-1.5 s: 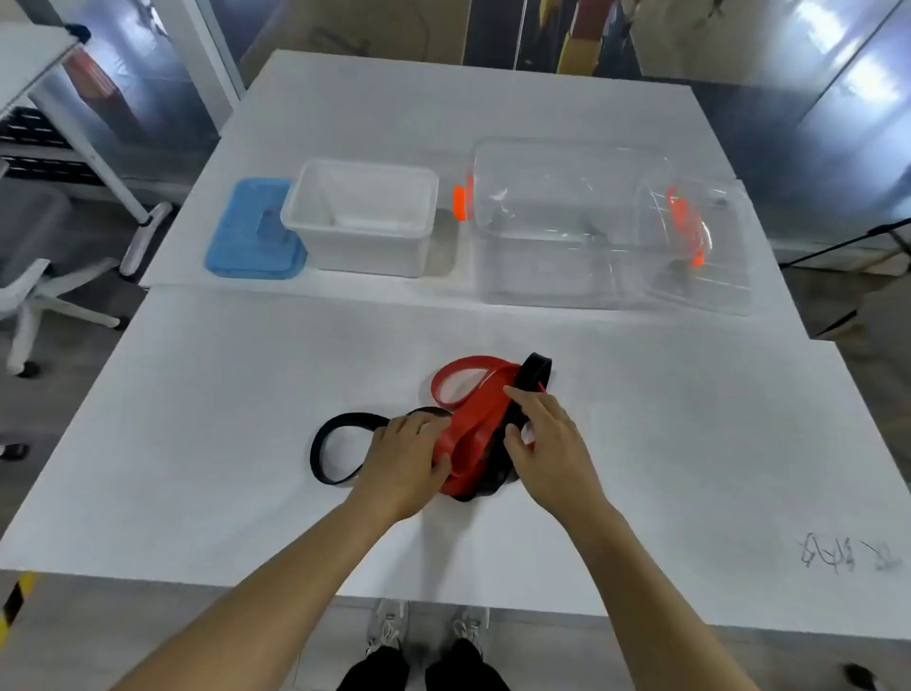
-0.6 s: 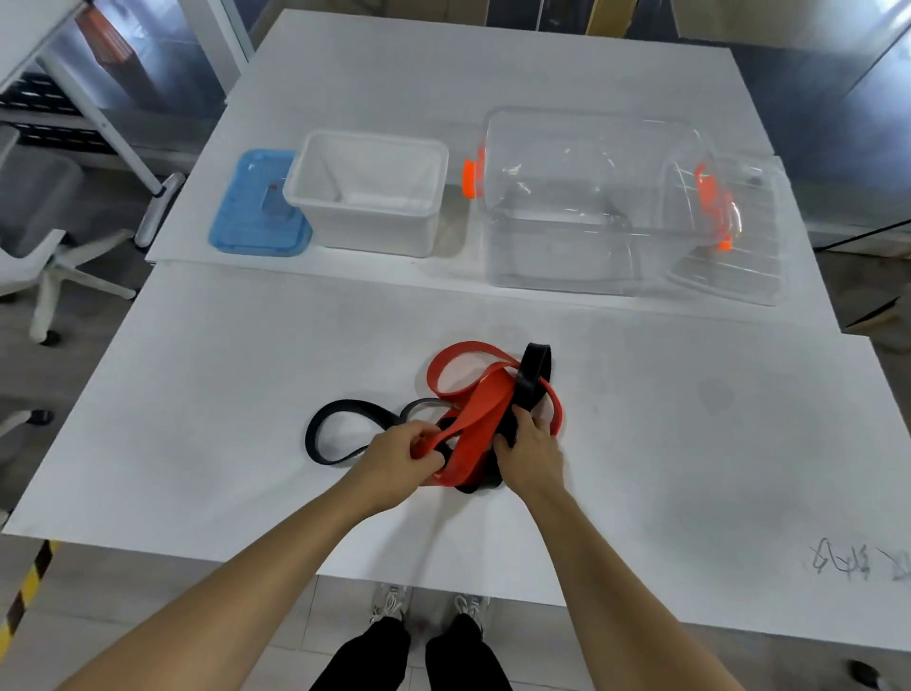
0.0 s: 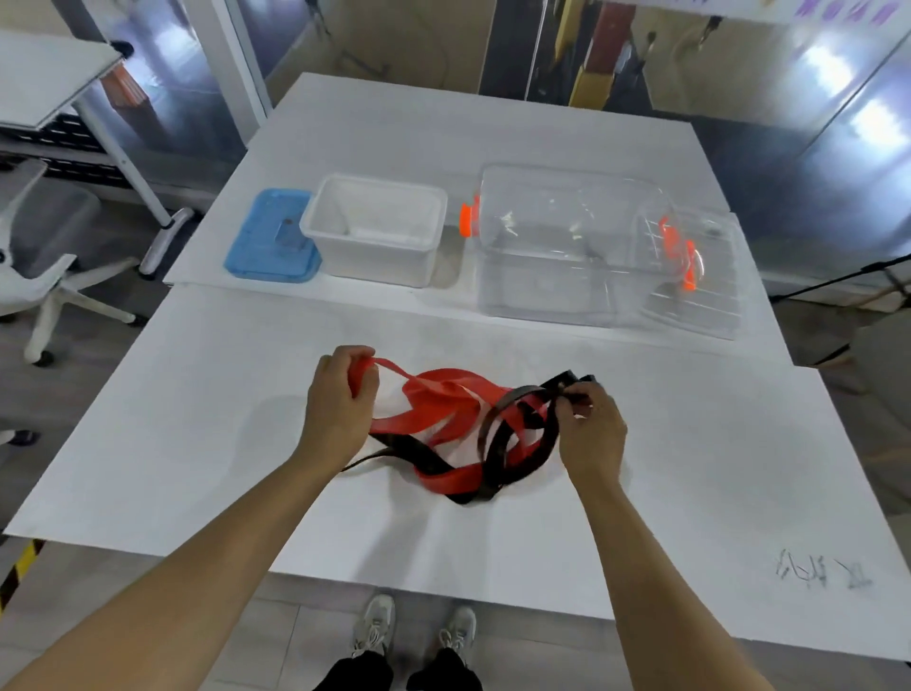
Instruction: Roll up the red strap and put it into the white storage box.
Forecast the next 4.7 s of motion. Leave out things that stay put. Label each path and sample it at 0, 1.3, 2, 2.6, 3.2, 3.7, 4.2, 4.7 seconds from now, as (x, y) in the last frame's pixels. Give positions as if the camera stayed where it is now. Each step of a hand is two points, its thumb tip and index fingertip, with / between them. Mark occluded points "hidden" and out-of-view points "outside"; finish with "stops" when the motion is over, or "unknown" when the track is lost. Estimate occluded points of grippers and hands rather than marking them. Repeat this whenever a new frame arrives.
red strap: (438, 405) (451, 393) (443, 388) (455, 386) (443, 380) (403, 404) (413, 386) (410, 387)
black strap: (505, 449) (555, 424) (565, 419) (594, 429) (532, 392) (569, 395) (633, 427) (612, 461)
left hand: (369, 367)/(371, 352) (307, 421)/(305, 403) (467, 444)/(476, 415) (445, 453)/(470, 418) (412, 451)/(419, 449) (373, 429)/(380, 428) (390, 435)/(390, 412) (417, 423)/(419, 413)
right hand: (565, 405)/(562, 394) (639, 430)/(633, 441) (588, 451)/(589, 438) (545, 432)/(546, 405) (533, 416)/(531, 417) (534, 370)/(532, 370) (674, 311)/(674, 320) (608, 407)/(629, 386)

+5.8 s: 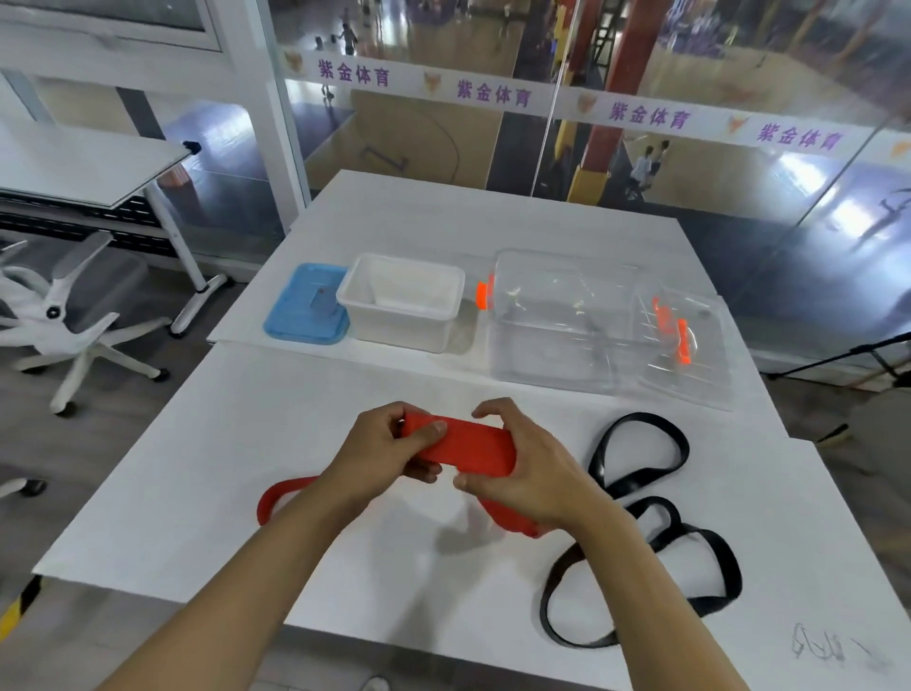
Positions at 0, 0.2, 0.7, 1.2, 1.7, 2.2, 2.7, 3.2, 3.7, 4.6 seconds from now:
red strap: (463, 446) (469, 409) (461, 374) (479, 312) (447, 321) (443, 362) (458, 346) (474, 356) (458, 394) (460, 359)
left hand: (444, 422)/(437, 425) (444, 382)/(442, 414) (454, 384)/(486, 361) (432, 322)/(425, 335) (398, 245)/(442, 286) (431, 339)/(442, 336) (449, 327)/(459, 320) (475, 338)/(469, 339) (458, 395)/(462, 373) (459, 346)/(455, 335)
right hand: (462, 470)/(475, 417) (512, 423)/(490, 398) (478, 378)/(493, 387) (521, 339)/(496, 323) (406, 357)/(424, 268) (454, 364)/(427, 316) (439, 383)/(445, 297) (447, 366)/(475, 308) (445, 413)/(424, 323) (438, 375)/(461, 312)

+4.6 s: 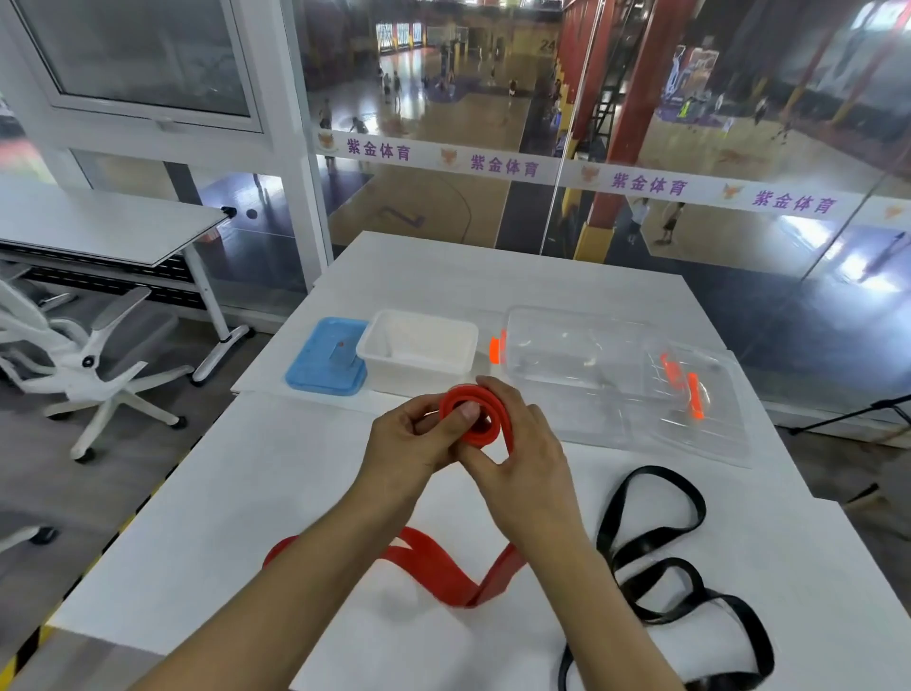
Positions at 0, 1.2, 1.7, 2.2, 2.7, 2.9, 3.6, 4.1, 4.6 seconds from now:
red strap: (477, 417) (476, 418) (470, 463) (472, 431) (477, 421) (475, 435) (469, 454) (477, 396) (482, 432)
left hand: (477, 407)/(473, 396) (476, 410)/(474, 388) (473, 451)/(475, 424) (472, 413)/(479, 398) (455, 392)/(475, 398) (461, 418)/(469, 427) (481, 440)/(482, 424) (472, 362)/(475, 364) (474, 416)/(475, 404)
right hand: (456, 433)/(478, 374) (438, 457)/(501, 365) (460, 493)/(451, 395) (463, 476)/(477, 402) (441, 453)/(482, 374) (455, 469)/(465, 394) (471, 490)/(469, 398) (426, 465)/(490, 357) (461, 466)/(474, 363)

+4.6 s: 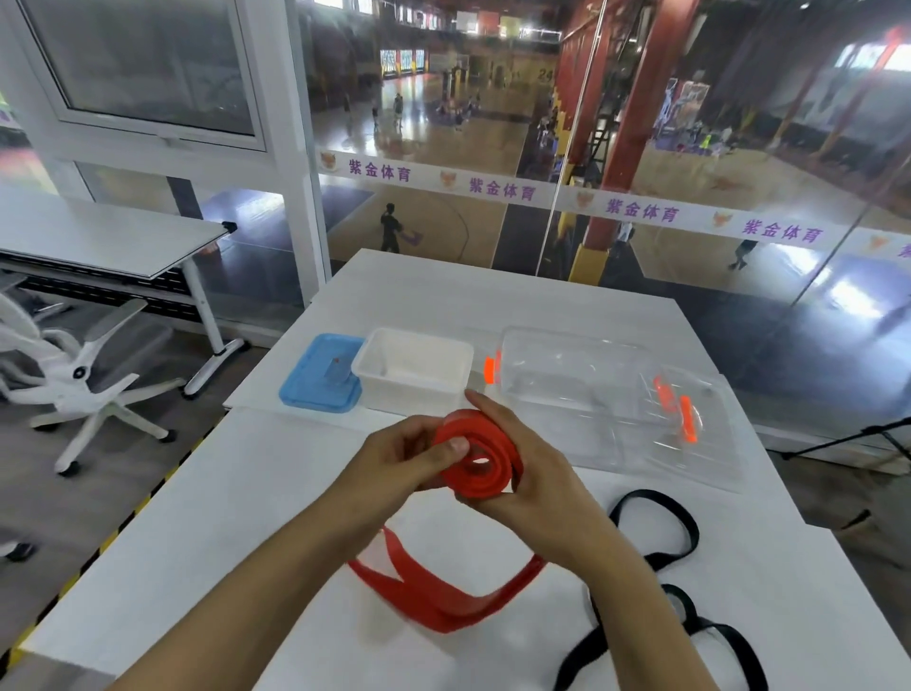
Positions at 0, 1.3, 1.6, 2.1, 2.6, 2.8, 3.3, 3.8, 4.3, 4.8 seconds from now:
red strap: (475, 456) (453, 411) (472, 432) (449, 503) (456, 443) (456, 428) (448, 468) (458, 462) (463, 434) (457, 494)
left hand: (468, 440)/(469, 428) (451, 385)/(442, 380) (470, 412)/(456, 431) (476, 486)/(474, 465) (463, 422)/(458, 403) (442, 396)/(442, 395) (459, 449)/(454, 420) (472, 466)/(467, 424) (464, 411)/(461, 403) (484, 473)/(485, 446)
right hand: (454, 490)/(469, 386) (422, 475)/(484, 374) (435, 471)/(488, 389) (452, 545)/(443, 418) (440, 495)/(470, 399) (419, 482)/(489, 394) (446, 508)/(457, 401) (464, 510)/(468, 427) (421, 488)/(488, 378) (464, 543)/(453, 415)

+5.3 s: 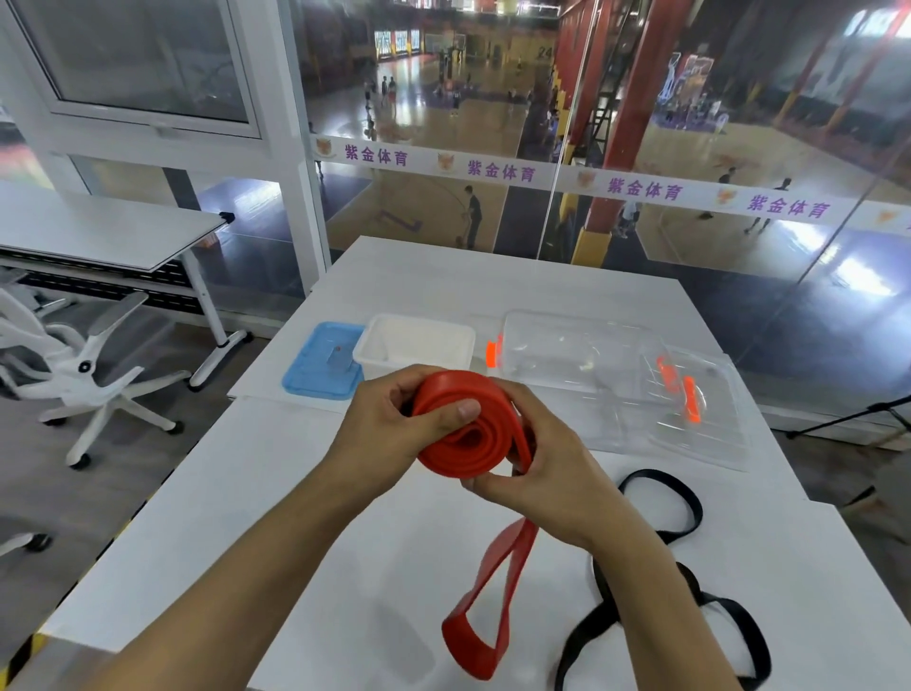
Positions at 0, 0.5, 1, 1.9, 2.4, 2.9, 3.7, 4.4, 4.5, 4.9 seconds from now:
red strap: (464, 426) (472, 406) (447, 475) (461, 406) (465, 453) (465, 467) (454, 413) (455, 502) (465, 498) (486, 457)
left hand: (474, 407)/(468, 377) (467, 376)/(458, 364) (477, 442)/(477, 434) (434, 367)/(450, 384) (451, 394)/(459, 426) (470, 427)/(470, 431) (432, 374)/(439, 386) (475, 459)/(466, 458) (477, 453)/(469, 449) (471, 414)/(461, 420)
right hand: (467, 479)/(471, 391) (432, 453)/(503, 351) (456, 523)/(445, 386) (421, 471)/(490, 362) (463, 517)/(467, 399) (478, 531)/(461, 402) (431, 469)/(498, 371) (469, 561)/(458, 430) (478, 554)/(469, 433) (511, 523)/(500, 457)

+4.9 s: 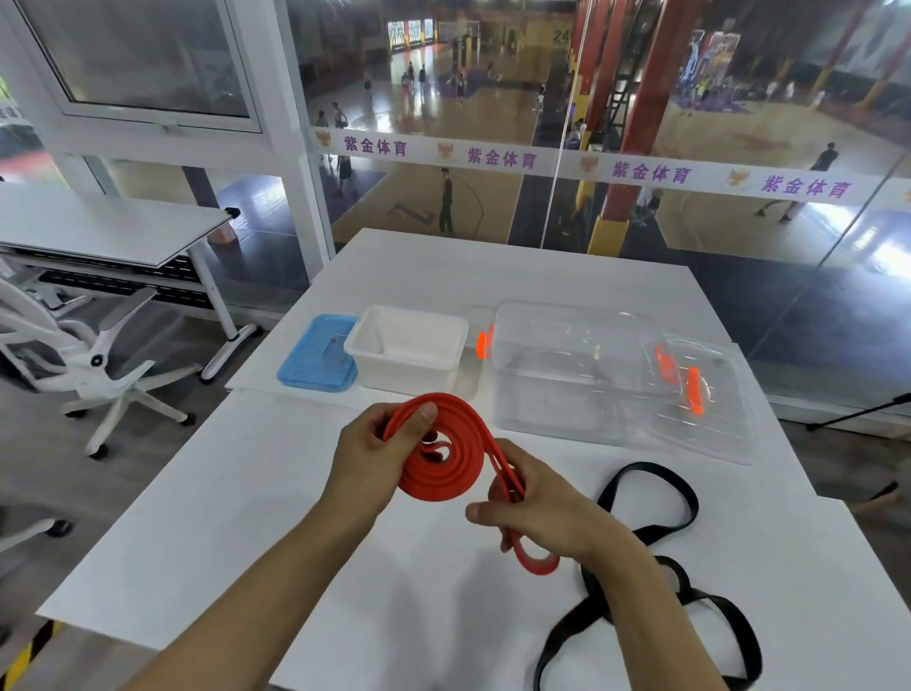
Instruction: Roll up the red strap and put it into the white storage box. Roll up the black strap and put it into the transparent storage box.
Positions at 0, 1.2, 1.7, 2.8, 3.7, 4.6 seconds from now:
red strap: (438, 449) (416, 351) (412, 344) (413, 350) stops
left hand: (428, 404)/(422, 411) (396, 341)/(383, 333) (390, 334)/(390, 341) (397, 332)/(401, 334) (443, 418)/(451, 410) outside
right hand: (470, 516)/(464, 449) (418, 344)/(437, 331) (412, 330)/(425, 329) (421, 339)/(426, 328) (485, 415)/(489, 393) (611, 673)/(608, 653)

